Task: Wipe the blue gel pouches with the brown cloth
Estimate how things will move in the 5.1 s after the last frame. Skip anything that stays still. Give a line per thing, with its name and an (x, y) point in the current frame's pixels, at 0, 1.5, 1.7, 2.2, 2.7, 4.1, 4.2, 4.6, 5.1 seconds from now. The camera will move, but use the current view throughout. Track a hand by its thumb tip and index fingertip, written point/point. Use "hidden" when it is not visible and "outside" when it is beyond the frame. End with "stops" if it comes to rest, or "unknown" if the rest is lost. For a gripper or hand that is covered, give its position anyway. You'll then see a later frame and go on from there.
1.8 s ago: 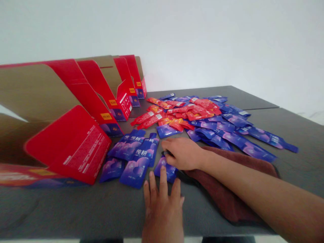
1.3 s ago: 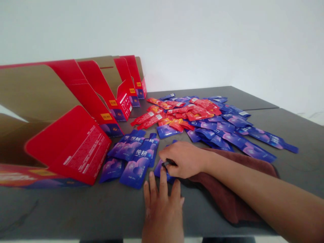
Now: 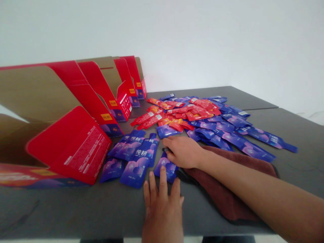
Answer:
right hand: (167, 151)/(166, 149) (168, 156)/(165, 153) (167, 162)/(164, 158) (167, 151)/(167, 149) (166, 163)/(164, 159) (167, 154)/(166, 152) (167, 151)/(167, 149) (167, 163)/(164, 159) (168, 158)/(166, 155)

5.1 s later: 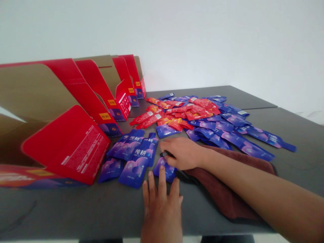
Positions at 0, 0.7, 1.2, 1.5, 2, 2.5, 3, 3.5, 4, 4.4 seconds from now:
right hand: (167, 157)/(165, 155) (167, 157)/(164, 155) (167, 151)/(165, 148) (166, 162)/(164, 159) (167, 151)/(166, 149) (165, 163)/(163, 159) (167, 160)/(163, 156) (165, 152)/(166, 149) (163, 165)/(161, 160) (165, 155)/(164, 151)

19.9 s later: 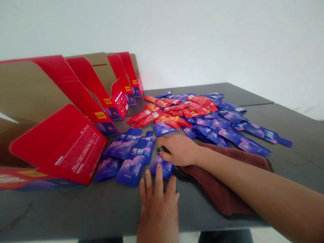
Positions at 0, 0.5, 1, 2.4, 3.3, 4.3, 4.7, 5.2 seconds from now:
right hand: (162, 153)/(162, 149) (162, 152)/(161, 149) (162, 152)/(162, 149) (165, 153)/(163, 151) (163, 158)/(161, 156) (164, 152)/(162, 149) (164, 152)/(162, 150) (162, 159)/(161, 156)

